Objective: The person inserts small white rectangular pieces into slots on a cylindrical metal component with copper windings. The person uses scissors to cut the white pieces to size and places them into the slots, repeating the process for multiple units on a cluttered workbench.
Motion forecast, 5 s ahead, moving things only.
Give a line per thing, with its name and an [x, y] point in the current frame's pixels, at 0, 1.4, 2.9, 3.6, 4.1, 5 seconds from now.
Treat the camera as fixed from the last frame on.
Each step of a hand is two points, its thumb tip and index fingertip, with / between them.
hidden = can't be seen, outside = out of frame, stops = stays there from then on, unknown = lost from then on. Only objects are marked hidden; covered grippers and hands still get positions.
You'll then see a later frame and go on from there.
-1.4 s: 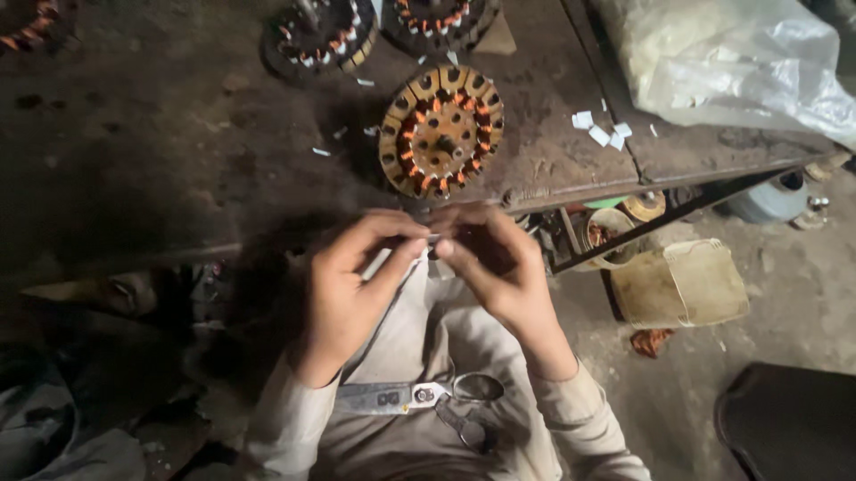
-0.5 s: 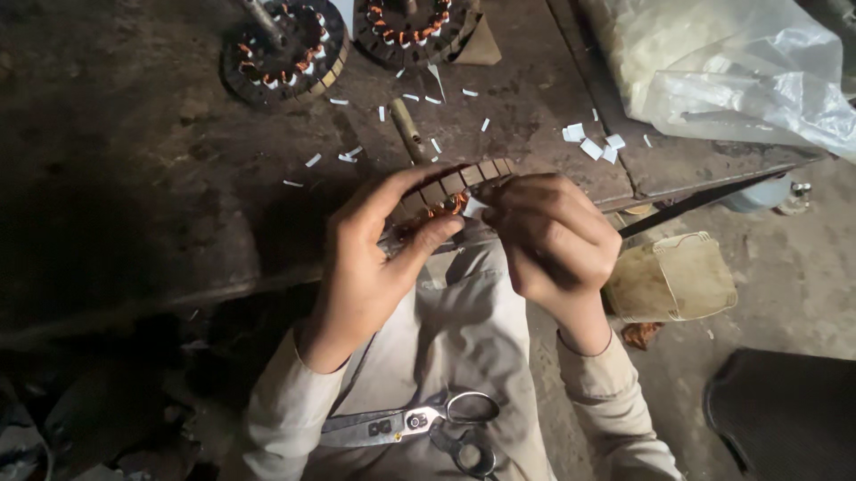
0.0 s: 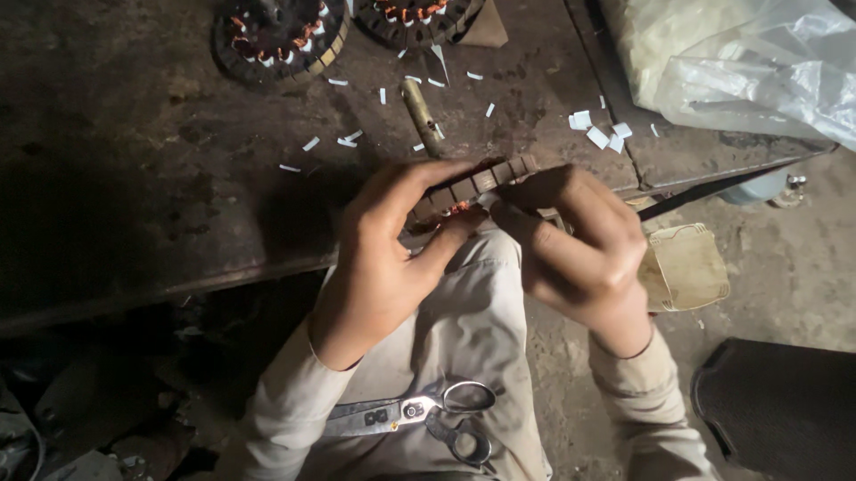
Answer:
round metal stator with copper windings and shaft: [461, 198] [476, 250] [462, 145] stops
large metal scissors: [412, 410] [412, 410] [412, 403] [418, 371] [382, 304] [421, 404]
small white rectangular piece: [487, 200] [493, 245] hidden hidden hidden hidden
small white rectangular piece: [579, 120] [579, 120] hidden [449, 186] [346, 236] [357, 197]
left hand: [466, 217]/[465, 165] [496, 275]/[483, 220] [604, 116]/[607, 104] [450, 192]/[455, 171] [339, 250]/[331, 232] [347, 212]/[341, 194]
right hand: [518, 228]/[496, 197] [491, 298]/[510, 215] [465, 435]/[460, 396] [426, 413]/[427, 403] [362, 344]/[392, 336] [444, 280]/[458, 243]

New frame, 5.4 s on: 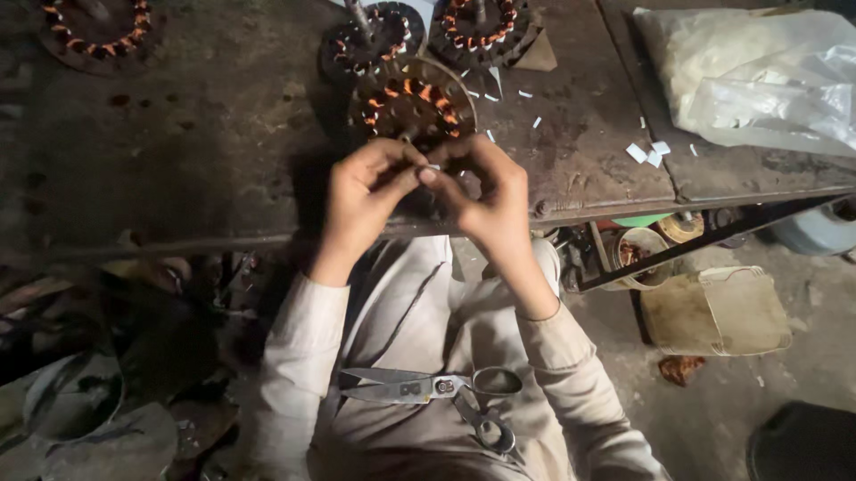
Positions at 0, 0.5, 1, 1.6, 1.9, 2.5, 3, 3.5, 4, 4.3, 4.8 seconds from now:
round metal stator with copper windings and shaft: [412, 114] [451, 118] [468, 142] [470, 142] [472, 147] [472, 149] [472, 149] [475, 201] [473, 201] [465, 159] [436, 119]
small white rectangular piece: hidden hidden [452, 137] [452, 144] [457, 148] [465, 149] [467, 151] hidden hidden hidden hidden
small white rectangular piece: [431, 167] [476, 155] [498, 152] [493, 153] [485, 153] [489, 150] [489, 151] [483, 198] [482, 195] hidden hidden
left hand: [419, 168]/[416, 157] [453, 100]/[432, 52] [471, 164]/[464, 105] [470, 157]/[466, 116] [469, 161]/[467, 117] [473, 162]/[475, 117] [487, 179]/[474, 119] [483, 220]/[475, 172] [481, 216]/[474, 169] [476, 169]/[463, 122] [424, 106]/[410, 71]
right hand: [425, 170]/[440, 158] [478, 160]/[488, 148] [518, 168]/[526, 154] [511, 162]/[518, 153] [505, 169]/[509, 159] [503, 168]/[498, 154] [502, 179]/[499, 149] [483, 222]/[511, 177] [478, 221]/[510, 178] [470, 182]/[498, 133] [488, 227]/[542, 171]

